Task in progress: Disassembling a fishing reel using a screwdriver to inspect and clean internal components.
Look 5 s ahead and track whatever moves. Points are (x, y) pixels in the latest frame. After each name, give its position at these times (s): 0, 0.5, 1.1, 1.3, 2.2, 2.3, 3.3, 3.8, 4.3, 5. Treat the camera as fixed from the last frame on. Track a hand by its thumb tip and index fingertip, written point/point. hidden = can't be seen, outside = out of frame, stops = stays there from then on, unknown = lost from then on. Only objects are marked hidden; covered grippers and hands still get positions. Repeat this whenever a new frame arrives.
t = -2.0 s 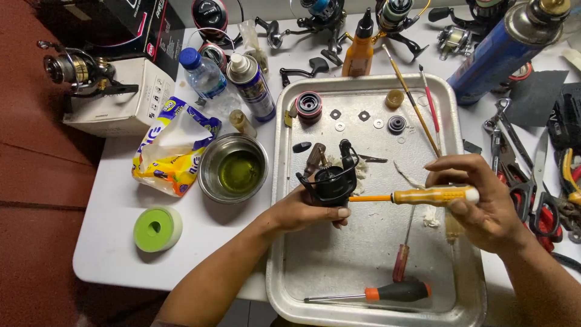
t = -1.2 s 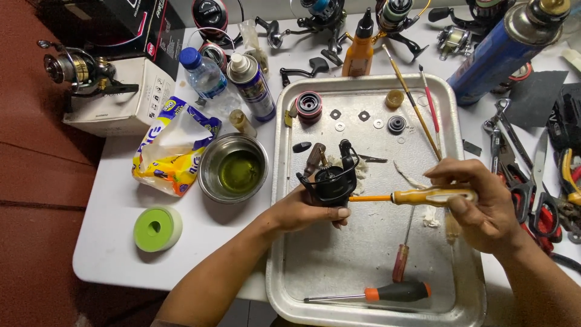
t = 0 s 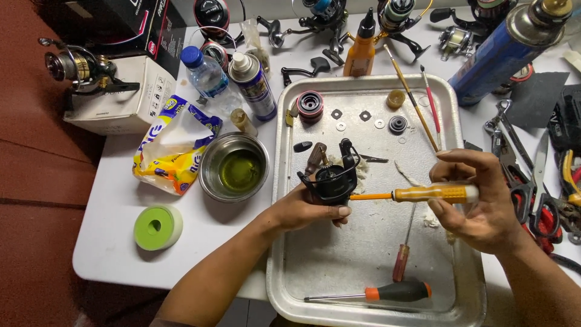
right hand: (434, 203)/(446, 160) (443, 200)/(440, 164) (467, 196)/(433, 173) (444, 199)/(444, 163) (446, 193)/(432, 168) (440, 201)/(446, 164) (449, 196)/(433, 167) (445, 196)/(436, 158) (448, 194)/(434, 165) (444, 184)/(434, 163)

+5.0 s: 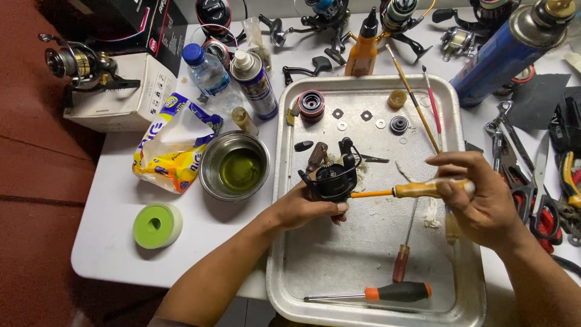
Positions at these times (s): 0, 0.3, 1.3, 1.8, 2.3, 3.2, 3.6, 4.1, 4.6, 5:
black spinning fishing reel: (332, 180) (333, 180) (332, 180) (328, 176) (318, 172) (319, 174) (321, 174) stops
yellow screwdriver with orange shaft: (413, 190) (412, 190) (414, 194) (412, 188) (416, 198) (410, 202) (410, 207) (410, 203) (407, 206) (406, 211)
left hand: (345, 211)/(350, 200) (345, 210)/(350, 200) (345, 210)/(350, 200) (341, 207)/(346, 199) (324, 190)/(343, 174) (327, 196)/(347, 178) (331, 195)/(349, 177) (332, 195)/(350, 178) (332, 192)/(348, 175) (337, 194)/(351, 168)
right hand: (445, 185)/(435, 164) (457, 185)/(431, 169) (439, 202)/(452, 159) (431, 201)/(434, 177) (444, 202)/(444, 186) (435, 207)/(431, 190) (437, 219)/(432, 198) (436, 213)/(433, 192) (435, 216)/(422, 201) (427, 226)/(421, 201)

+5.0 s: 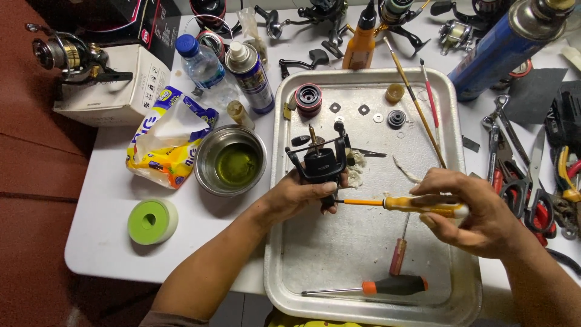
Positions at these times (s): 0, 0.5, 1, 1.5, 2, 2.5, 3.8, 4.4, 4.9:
black spinning fishing reel: (321, 167) (327, 170) (326, 167) (328, 165) (314, 154) (315, 156) (314, 156) (313, 156) (319, 157)
yellow screwdriver with orange shaft: (403, 205) (407, 201) (403, 202) (394, 201) (398, 196) (395, 199) (380, 205) (389, 202) (391, 200)
left hand: (334, 188)/(348, 162) (338, 194)/(353, 173) (336, 189)/(349, 168) (344, 189)/(356, 185) (320, 165)/(341, 164) (323, 168)/(342, 165) (324, 174)/(337, 166) (324, 168)/(335, 157) (329, 171)/(342, 163)
right hand: (424, 220)/(418, 195) (432, 206)/(424, 193) (427, 210)/(418, 198) (411, 212)/(403, 195) (424, 205)/(417, 189) (419, 210)/(413, 195) (400, 228)/(385, 216) (406, 219)/(415, 187) (419, 217)/(409, 182)

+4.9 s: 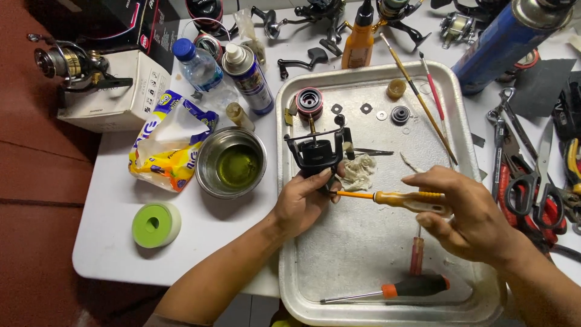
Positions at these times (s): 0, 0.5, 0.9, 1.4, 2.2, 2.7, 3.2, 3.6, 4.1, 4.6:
right hand: (421, 216)/(410, 181) (425, 203)/(413, 175) (422, 200)/(410, 179) (415, 212)/(418, 179) (419, 204)/(419, 174) (418, 209)/(416, 179) (416, 207)/(414, 175) (416, 207)/(412, 177) (419, 213)/(418, 177) (421, 209)/(417, 170)

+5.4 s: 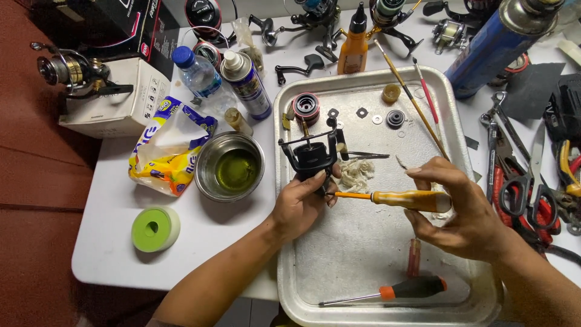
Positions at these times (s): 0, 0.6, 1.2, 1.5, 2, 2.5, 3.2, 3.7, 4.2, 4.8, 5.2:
right hand: (408, 212)/(411, 174) (415, 213)/(407, 169) (418, 199)/(408, 171) (422, 203)/(409, 168) (432, 197)/(408, 168) (419, 195)/(410, 168) (424, 193)/(404, 171) (414, 198)/(408, 168) (411, 212)/(413, 170) (417, 197)/(406, 166) (422, 193)/(405, 169)

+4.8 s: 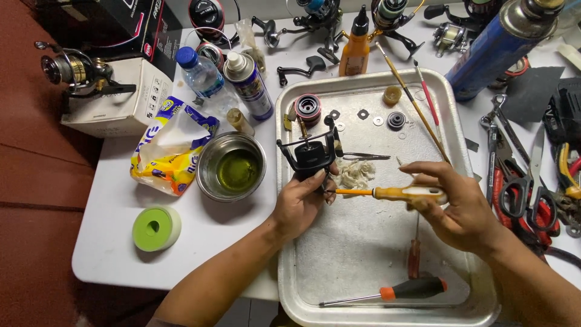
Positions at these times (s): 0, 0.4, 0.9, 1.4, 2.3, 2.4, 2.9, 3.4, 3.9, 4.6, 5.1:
black spinning fishing reel: (311, 159) (311, 159) (311, 159) (311, 158) (318, 164) (319, 163) (317, 165) (320, 167) (323, 169) (327, 168) (331, 169)
yellow screwdriver with orange shaft: (389, 193) (388, 194) (389, 193) (390, 191) (399, 177) (400, 176) (409, 179) (410, 182) (413, 189) (420, 180) (422, 186)
left hand: (322, 172)/(334, 152) (322, 173)/(334, 156) (322, 172)/(333, 157) (322, 172)/(334, 153) (316, 176)/(344, 165) (315, 175)/(347, 163) (317, 179)/(347, 170) (330, 198)/(346, 173) (336, 200)/(348, 174) (336, 197)/(356, 174) (340, 195)/(355, 194)
right hand: (418, 198)/(407, 167) (423, 194)/(406, 170) (419, 187)/(404, 168) (408, 202)/(414, 164) (432, 167)/(411, 163) (432, 162)/(410, 168) (437, 177)/(432, 172) (434, 183)/(431, 171) (433, 198)/(441, 171) (460, 175)/(447, 159) (445, 199)/(459, 160)

